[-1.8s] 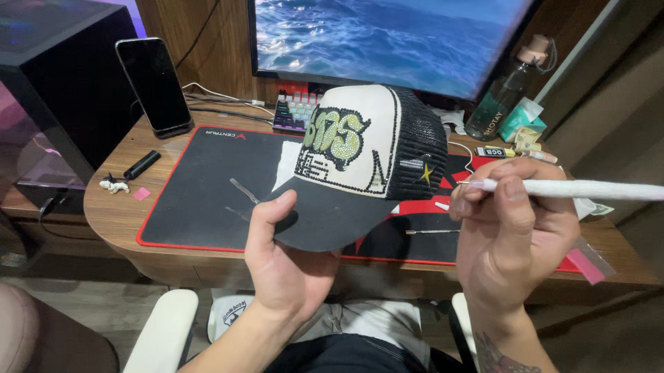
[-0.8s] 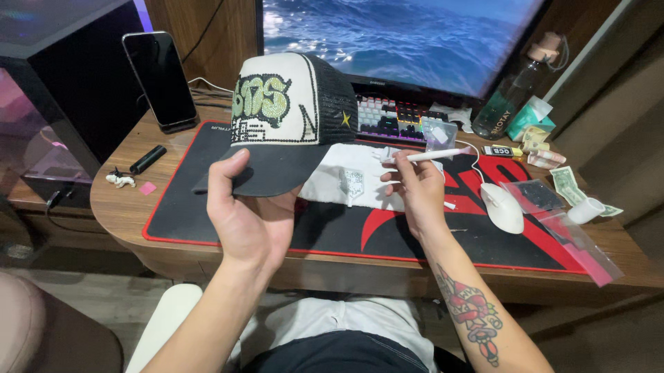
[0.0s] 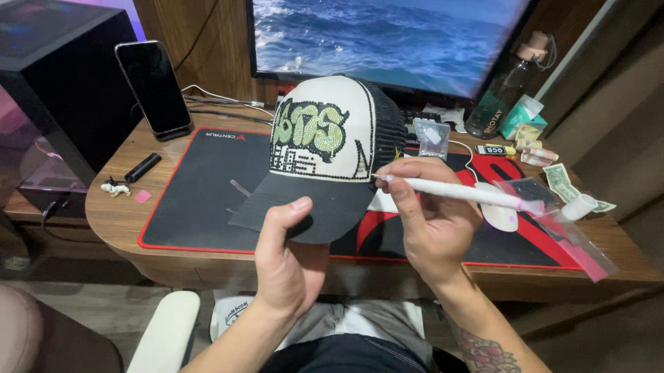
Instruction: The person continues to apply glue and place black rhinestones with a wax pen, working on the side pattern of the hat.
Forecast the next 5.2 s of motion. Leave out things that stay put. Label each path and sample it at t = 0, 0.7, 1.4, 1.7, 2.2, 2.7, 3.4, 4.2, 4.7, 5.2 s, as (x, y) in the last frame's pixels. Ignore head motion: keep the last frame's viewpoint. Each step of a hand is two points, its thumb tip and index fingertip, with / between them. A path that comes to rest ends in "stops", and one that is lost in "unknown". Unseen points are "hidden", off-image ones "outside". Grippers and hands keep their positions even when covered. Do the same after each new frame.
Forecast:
white wax pen: (459, 192) (457, 199) (457, 201) (456, 203) (463, 209) (462, 211) (461, 214) (465, 209) (459, 214) (453, 221)
left hand: (302, 204)/(313, 185) (307, 213)/(317, 190) (307, 211)/(319, 191) (306, 212)/(313, 186) (308, 216)/(314, 185) (310, 217)/(322, 194) (311, 217)/(318, 190) (309, 213)/(320, 192) (309, 213)/(321, 206) (309, 213)/(323, 193)

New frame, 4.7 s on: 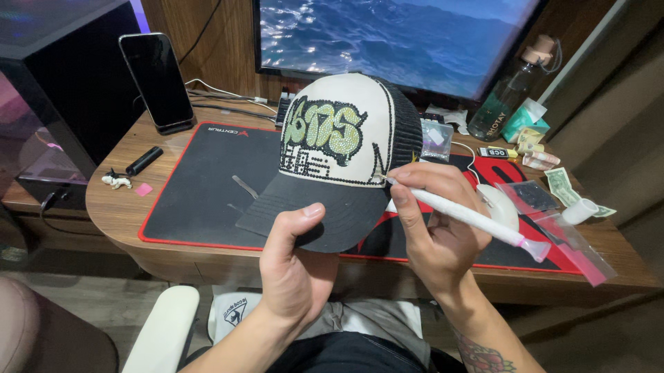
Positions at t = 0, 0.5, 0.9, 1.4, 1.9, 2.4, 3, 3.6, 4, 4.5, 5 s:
black and white rhinestone trucker cap: (336, 157) (336, 157) (335, 156) (371, 166) (374, 170) (354, 150) (317, 134) (329, 145) (315, 137) (273, 117) (246, 116)
white wax pen: (467, 216) (460, 222) (465, 218) (561, 196) (561, 191) (527, 161) (489, 151) (464, 156) (455, 158) (391, 156) (403, 180)
left hand: (314, 211)/(327, 204) (314, 211)/(329, 191) (313, 210)/(328, 198) (271, 183)/(321, 163) (260, 173)/(332, 148) (312, 199)/(326, 175) (323, 192)/(321, 184) (292, 188)/(301, 174) (282, 179)/(291, 160) (247, 160)/(251, 140) (238, 150)/(242, 130)
right hand: (400, 184)/(400, 182) (397, 187)/(398, 183) (400, 186)/(400, 183) (500, 195)/(484, 188) (511, 195)/(492, 191) (488, 154)/(470, 160) (451, 138)/(444, 135) (439, 144)/(433, 142) (429, 146)/(423, 145) (367, 161)/(365, 162) (395, 170)/(386, 164)

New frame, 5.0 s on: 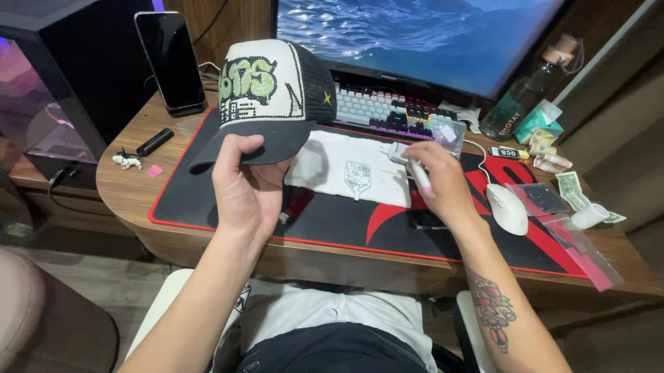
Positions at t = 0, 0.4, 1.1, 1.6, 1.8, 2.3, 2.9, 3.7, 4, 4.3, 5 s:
black and white rhinestone trucker cap: (268, 102) (282, 107) (295, 120) (334, 134) (326, 135) (344, 132) (341, 121) (338, 133) (339, 134) (343, 140) (365, 149)
white wax pen: (420, 176) (378, 207) (381, 212) (391, 214) (391, 214) (391, 214) (391, 214) (391, 214) (391, 214) (391, 214) hidden
white glue tube: (399, 153) (399, 153) (399, 153) (399, 153) (399, 153) (399, 153) (419, 158) (476, 118) (489, 121) (576, 140) (627, 222)
left hand: (258, 136)/(262, 116) (271, 141)/(279, 127) (344, 173)/(326, 142) (344, 184)/(333, 150) (363, 192)/(343, 154) (330, 184)/(354, 159) (334, 188)/(347, 151) (328, 203)/(339, 172) (321, 205)/(321, 153) (326, 212)/(323, 168) (338, 231)/(342, 208)
right hand: (408, 166)/(400, 159) (397, 193)/(392, 189) (401, 206)/(394, 201) (424, 154)/(427, 138) (404, 171)/(381, 196) (381, 176)/(368, 183) (426, 153)/(424, 144) (473, 121)/(486, 93) (502, 135)/(513, 82) (532, 131)/(552, 92) (596, 179)/(498, 188)

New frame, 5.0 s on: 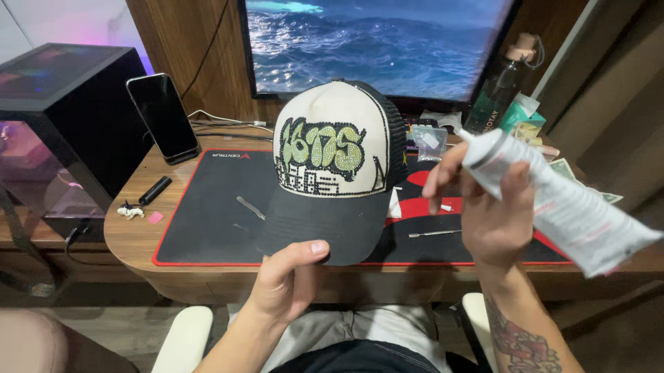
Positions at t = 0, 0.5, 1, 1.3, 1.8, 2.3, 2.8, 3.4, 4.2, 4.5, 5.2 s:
black and white rhinestone trucker cap: (334, 169) (329, 173) (325, 171) (346, 163) (366, 179) (372, 186) (375, 189) (380, 190) (384, 197) stops
white glue tube: (555, 202) (533, 205) (530, 201) (546, 198) (557, 209) (565, 222) (574, 227) (576, 264) (598, 236) (597, 233) (592, 227)
left hand: (320, 249)/(322, 226) (320, 240)/(327, 230) (344, 252)/(346, 223) (381, 242)/(367, 195) (378, 273)/(369, 206) (366, 283)/(365, 210) (357, 281)/(362, 211) (372, 298)/(374, 217) (352, 295)/(363, 224) (351, 296)/(362, 224) (351, 296)/(360, 219)
right hand: (521, 168)/(453, 187) (477, 180)/(459, 143) (450, 181)/(455, 153) (457, 170)/(480, 152) (461, 172)/(480, 150) (474, 181)/(485, 164) (486, 186)/(495, 166) (468, 205)/(499, 183) (515, 198)/(518, 168) (503, 202)/(510, 176) (502, 201)/(514, 176)

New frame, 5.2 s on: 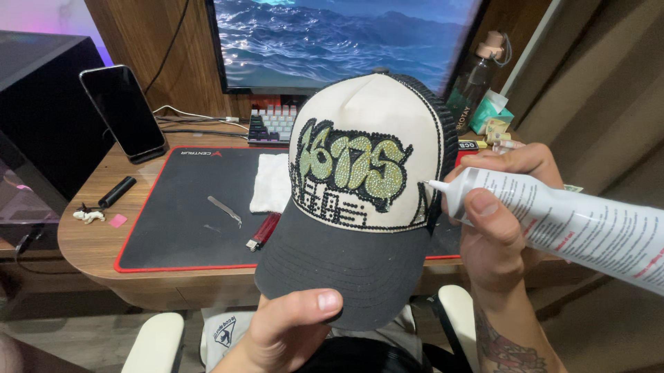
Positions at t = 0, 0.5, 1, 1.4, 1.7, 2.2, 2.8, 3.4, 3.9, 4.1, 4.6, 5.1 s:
right hand: (477, 198)/(488, 172) (475, 197)/(489, 173) (473, 195)/(484, 172) (474, 195)/(485, 172) (478, 197)/(485, 172) (480, 193)/(486, 170) (475, 191)/(483, 170) (468, 193)/(476, 174) (473, 187)/(482, 172) (474, 188)/(488, 180) (472, 190)/(475, 178) (473, 185)/(490, 182)

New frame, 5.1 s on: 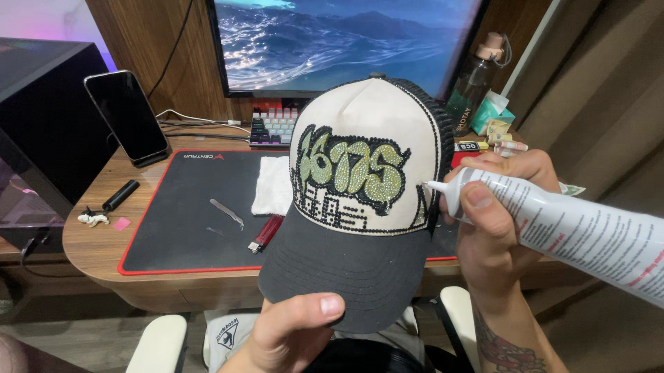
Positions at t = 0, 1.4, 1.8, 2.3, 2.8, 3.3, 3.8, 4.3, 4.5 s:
white glue tube: (562, 227) (561, 234) (563, 233) (563, 234) stops
right hand: (472, 186)/(489, 183) (475, 186)/(490, 184) (477, 183)/(488, 181) (474, 186)/(484, 178) (468, 187)/(480, 192) (474, 184)/(485, 175) (473, 186)/(483, 174) (467, 186)/(481, 191) (474, 182)/(477, 170)

